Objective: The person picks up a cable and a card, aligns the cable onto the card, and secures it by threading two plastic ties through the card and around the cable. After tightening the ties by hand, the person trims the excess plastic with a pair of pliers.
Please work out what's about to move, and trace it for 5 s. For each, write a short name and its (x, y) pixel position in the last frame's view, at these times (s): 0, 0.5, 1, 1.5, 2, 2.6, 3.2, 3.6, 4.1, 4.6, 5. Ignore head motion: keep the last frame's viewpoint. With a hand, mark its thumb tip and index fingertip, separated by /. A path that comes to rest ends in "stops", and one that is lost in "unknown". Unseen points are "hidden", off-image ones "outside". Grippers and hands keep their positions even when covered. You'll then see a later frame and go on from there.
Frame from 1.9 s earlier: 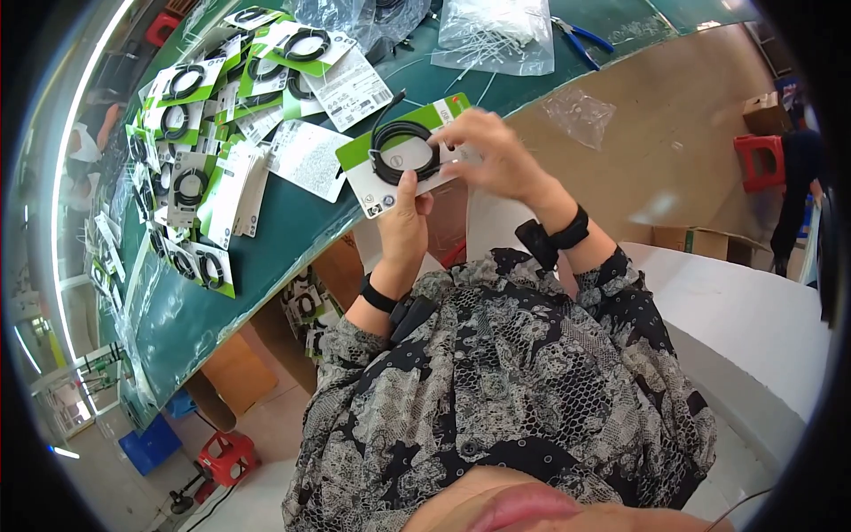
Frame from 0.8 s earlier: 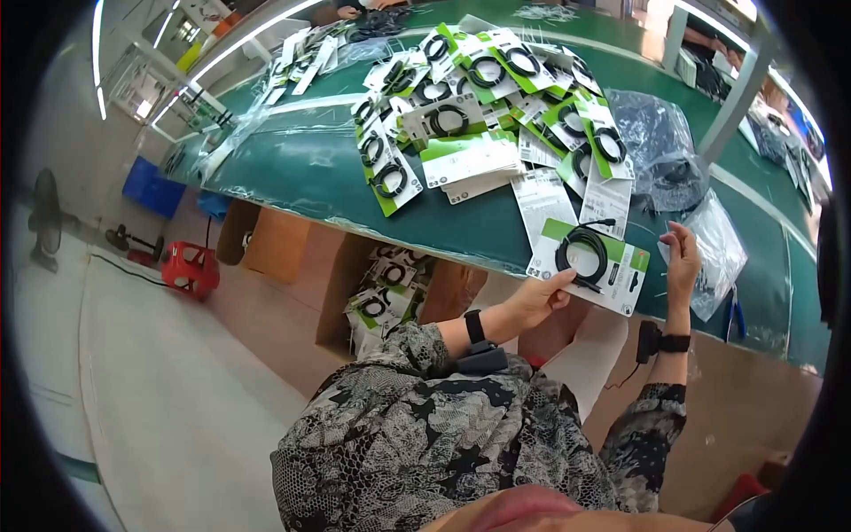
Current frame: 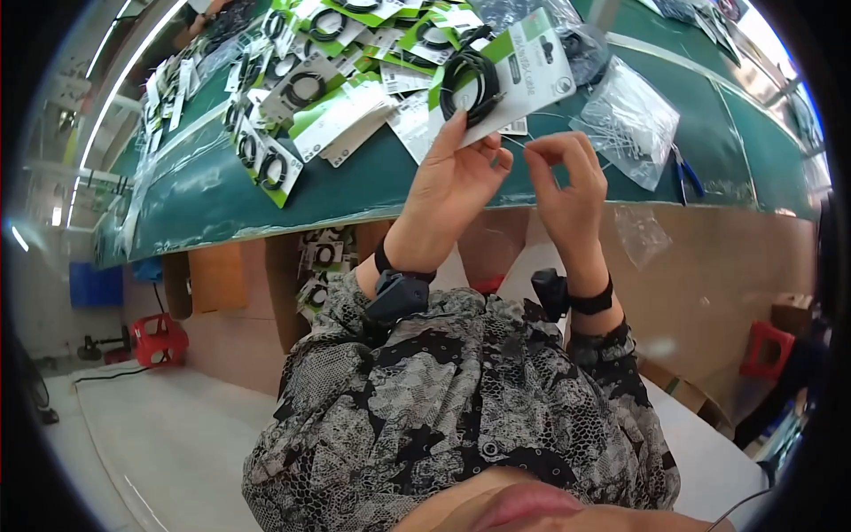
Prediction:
green and white packaging card: (503, 82) (518, 95) (524, 96) (509, 84) (516, 92) (515, 116) (525, 125) (532, 130) (580, 197) (601, 226) (606, 232)
coiled black USB cable: (469, 88) (486, 99) (491, 104) (482, 96) (484, 101) (496, 108) (518, 117) (535, 132) (623, 213) (670, 266) (675, 280)
white plastic zip tie: (516, 142) (512, 150) (504, 156) (509, 147) hidden hidden (521, 170) (534, 167) hidden hidden hidden
left hand: (457, 111)/(471, 113) (474, 119)/(486, 120) (478, 124)/(500, 122) (465, 121)/(489, 115) (478, 119)/(501, 114) (486, 136)/(496, 130) (509, 146)/(503, 124) (523, 160)/(513, 130) (552, 208)/(563, 176) (552, 218)/(584, 215) (561, 223)/(597, 226)
right hand: (536, 154)/(540, 150) (525, 151)/(531, 146) (519, 153)/(524, 150) (527, 160)/(531, 159) (517, 158)/(519, 151) (535, 153)/(545, 135) (544, 183)/(542, 174) (546, 185)/(542, 178) (549, 193)/(572, 172) (537, 226)/(551, 183) (537, 228)/(548, 189)

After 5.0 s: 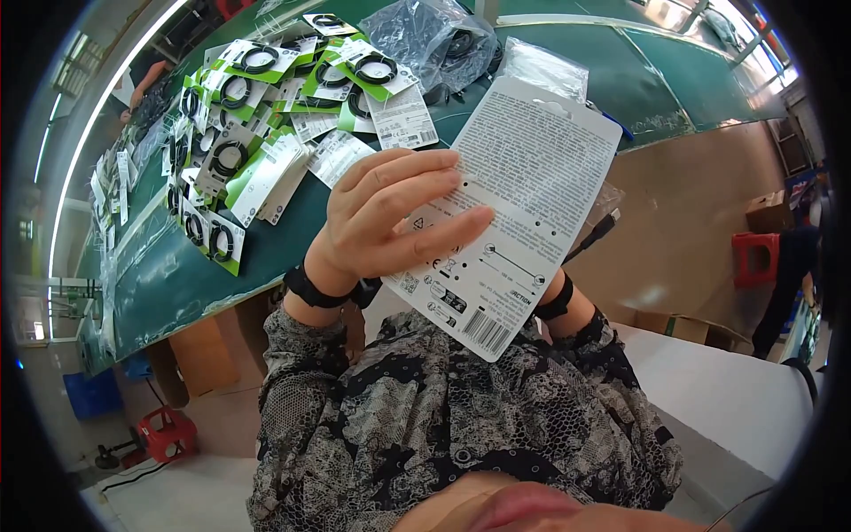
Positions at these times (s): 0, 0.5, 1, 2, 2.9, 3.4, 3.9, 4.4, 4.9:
green and white packaging card: (505, 213) (507, 212) (492, 202) (449, 126) (495, 174) (511, 183) (477, 147) (462, 142) (442, 140)
coiled black USB cable: (594, 234) (593, 230) (569, 225) (455, 125) (563, 157) (577, 179) (457, 150) (452, 142) (438, 143)
white plastic zip tie: hidden hidden hidden (468, 160) hidden hidden (460, 192) (462, 174) (453, 166)
left hand: (462, 220)/(488, 212) (460, 218)/(478, 208) (451, 200)/(469, 186) (446, 150)/(429, 124) (468, 185)/(481, 165) (469, 190)/(489, 179) (446, 177)/(453, 161) (437, 170)/(447, 161) (438, 174)/(432, 157)
right hand: (459, 229)/(456, 190) (459, 225)/(455, 189) (464, 237)/(463, 208) (487, 152)/(486, 145) (477, 181)/(487, 151) (501, 186)/(484, 174) (484, 167)/(485, 142) (486, 179)/(488, 152) (478, 181)/(474, 161)

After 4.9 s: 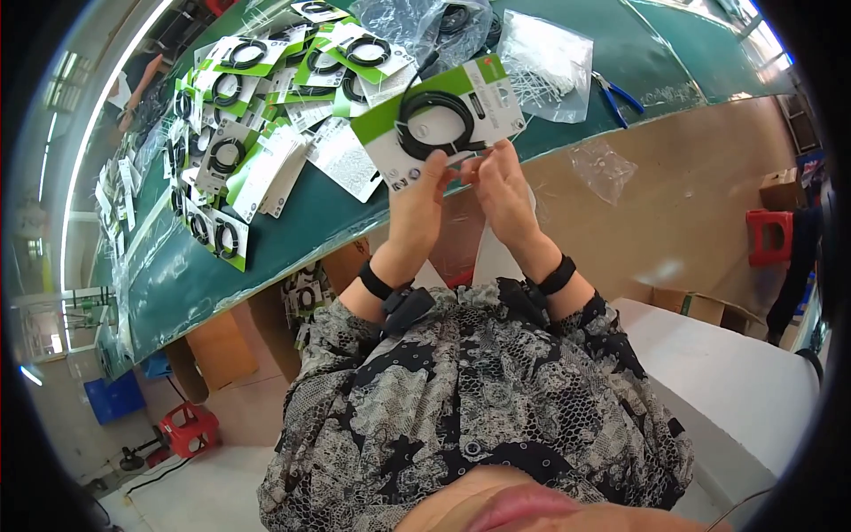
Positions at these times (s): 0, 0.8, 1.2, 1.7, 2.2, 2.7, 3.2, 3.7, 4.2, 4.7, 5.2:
green and white packaging card: (439, 121) (478, 166) (477, 184) (473, 160) (472, 162) (441, 174) (426, 180) (453, 132) (431, 115) (432, 116) (423, 114)
coiled black USB cable: (435, 125) (483, 175) (483, 191) (486, 158) (486, 159) (453, 174) (432, 178) (447, 133) hidden hidden hidden
white plastic zip tie: (452, 148) (508, 163) (501, 171) (479, 135) (474, 136) (443, 151) (418, 157) (439, 116) (476, 129) (473, 127) (468, 126)
white plastic zip tie: hidden hidden hidden hidden hidden hidden (523, 107) (511, 162) (466, 168) (464, 168) (457, 167)
left hand: (437, 157)/(430, 139) (439, 168)/(442, 163) (449, 192)/(454, 185) (459, 183)/(459, 169) (456, 179)/(455, 166) (432, 193)/(427, 180) (410, 200)/(408, 190) (421, 156)/(432, 150) (417, 153)/(430, 154) (414, 154)/(428, 152) (420, 158)/(424, 156)
right hand: (479, 163)/(475, 141) (509, 136)/(495, 139) (491, 154)/(484, 156) (487, 188)/(485, 174) (489, 194)/(484, 171) (499, 165)/(496, 151) (515, 109)/(534, 114) (535, 175)/(533, 167) (511, 174)/(507, 165) (504, 171)/(501, 164) (502, 173)/(499, 166)

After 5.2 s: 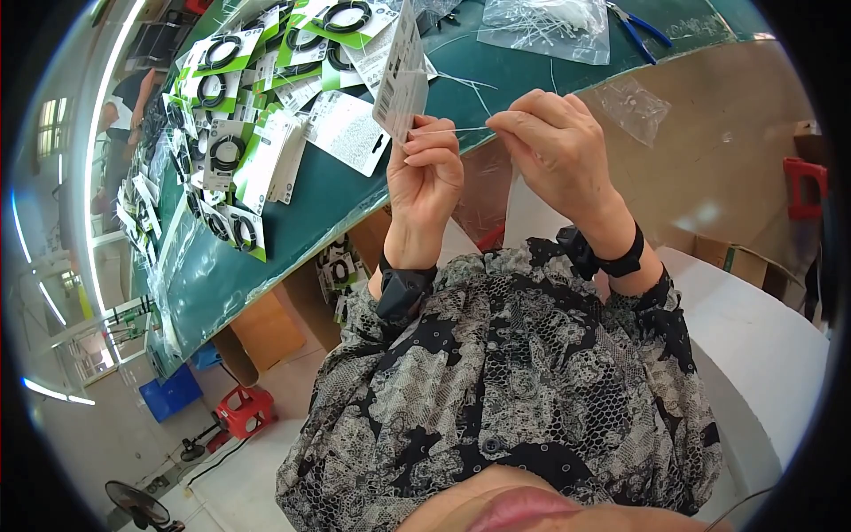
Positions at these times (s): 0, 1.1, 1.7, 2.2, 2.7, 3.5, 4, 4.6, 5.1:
green and white packaging card: (402, 74) (444, 87) (493, 140) (513, 196) (526, 220) (539, 231) (530, 223) (454, 64) (437, 71)
coiled black USB cable: hidden (457, 77) (522, 147) hidden hidden hidden hidden (484, 59) (467, 58)
white plastic zip tie: (459, 78) (431, 53) (483, 66) (558, 118) (553, 114) (585, 141) (567, 116) (466, 25) (443, 29)
white plastic zip tie: (452, 130) (462, 136) (475, 116) hidden hidden hidden hidden (525, 146) (467, 99)
left hand: (408, 126)/(413, 122) (435, 112)/(428, 92) (467, 150)/(460, 126) (490, 195)/(482, 151) (499, 217)/(482, 171) (494, 222)/(502, 188) (495, 210)/(496, 177) (455, 107)/(433, 79) (440, 107)/(413, 77)
right hand: (509, 130)/(503, 122) (532, 139)/(531, 115) (495, 181)/(478, 168) (512, 183)/(513, 152) (489, 212)/(475, 195) (488, 238)/(470, 214) (469, 237)/(453, 204) (541, 161)/(544, 153) (502, 115)/(500, 103)

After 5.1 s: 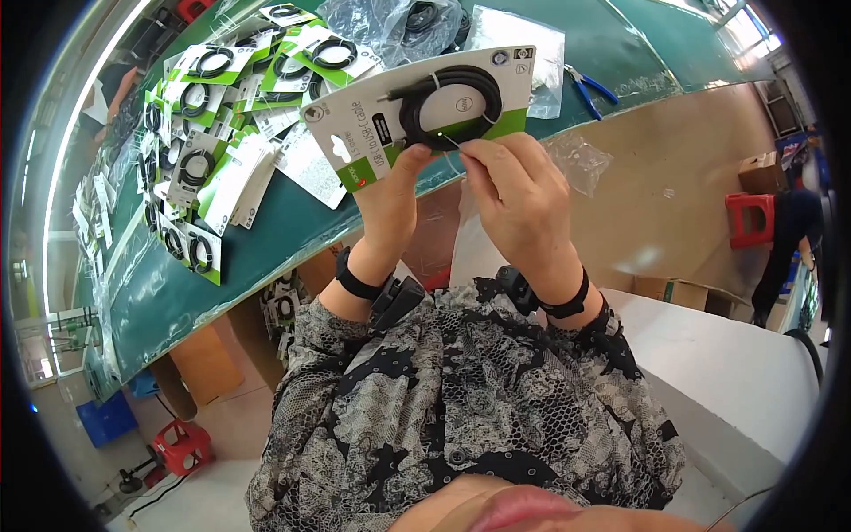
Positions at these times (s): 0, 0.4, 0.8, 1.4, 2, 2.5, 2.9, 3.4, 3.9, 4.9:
green and white packaging card: (423, 116) (430, 127) (445, 140) (473, 214) (458, 148) (447, 143) (448, 137) (454, 149) (450, 146) (410, 160)
coiled black USB cable: (449, 108) (459, 120) (467, 135) (467, 141) (467, 147) (457, 137) (461, 134) (473, 149) (472, 152) (417, 169)
white plastic zip tie: (435, 81) (458, 99) (438, 92) (460, 125) (444, 110) (439, 110) (445, 107) (477, 124) (477, 127) (425, 146)
white plastic zip tie: (451, 141) (446, 145) (423, 129) (438, 163) (458, 183) (460, 164) (459, 163) (466, 176) (459, 175) (393, 178)
left hand: (422, 147)/(401, 119) (428, 159)/(410, 138) (432, 168)/(422, 145) (443, 211)/(440, 180) (424, 176)/(436, 151) (423, 163)/(434, 148) (426, 162)/(431, 145) (433, 174)/(428, 155) (428, 160)/(431, 142) (412, 185)/(413, 169)
right hand: (476, 157)/(477, 146) (472, 158)/(470, 147) (470, 170)/(468, 161) (528, 159)/(534, 146) (482, 157)/(481, 121) (464, 165)/(461, 142) (475, 156)/(480, 129) (497, 141)/(521, 104) (494, 154)/(506, 115) (519, 118)/(521, 112)

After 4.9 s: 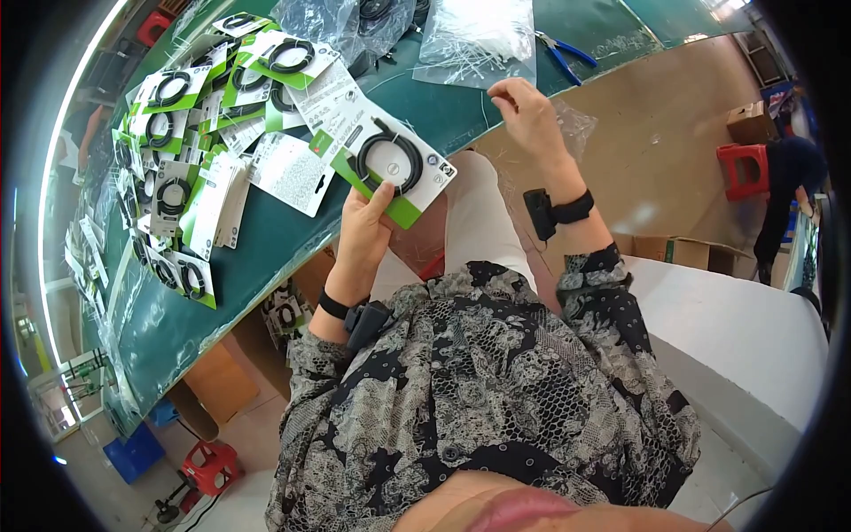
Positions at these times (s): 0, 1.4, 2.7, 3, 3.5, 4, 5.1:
green and white packaging card: (382, 156) (320, 129) (360, 117) (373, 123) (349, 121) (449, 229) (446, 255)
coiled black USB cable: (390, 164) hidden (365, 124) (386, 134) (378, 131) hidden hidden
white plastic zip tie: (395, 138) (339, 95) (362, 89) (387, 101) (389, 96) (433, 134) (442, 158)
white plastic zip tie: (366, 177) (290, 106) (341, 145) (363, 157) (352, 158) (364, 171) (361, 197)
white plastic zip tie: (484, 101) (330, 161) hidden hidden (412, 172) hidden hidden
left hand: (386, 181)/(386, 164) (324, 156)/(331, 153) (360, 146)/(376, 129) (389, 158)/(397, 142) (384, 160)/(379, 140) (408, 203)/(381, 180) (416, 217)/(379, 192)
right hand: (491, 94)/(492, 88) (368, 152)/(361, 146) (424, 137)/(419, 118) (446, 147)/(440, 127) (447, 167)/(430, 167) (435, 205)/(429, 173) (460, 166)/(446, 156)

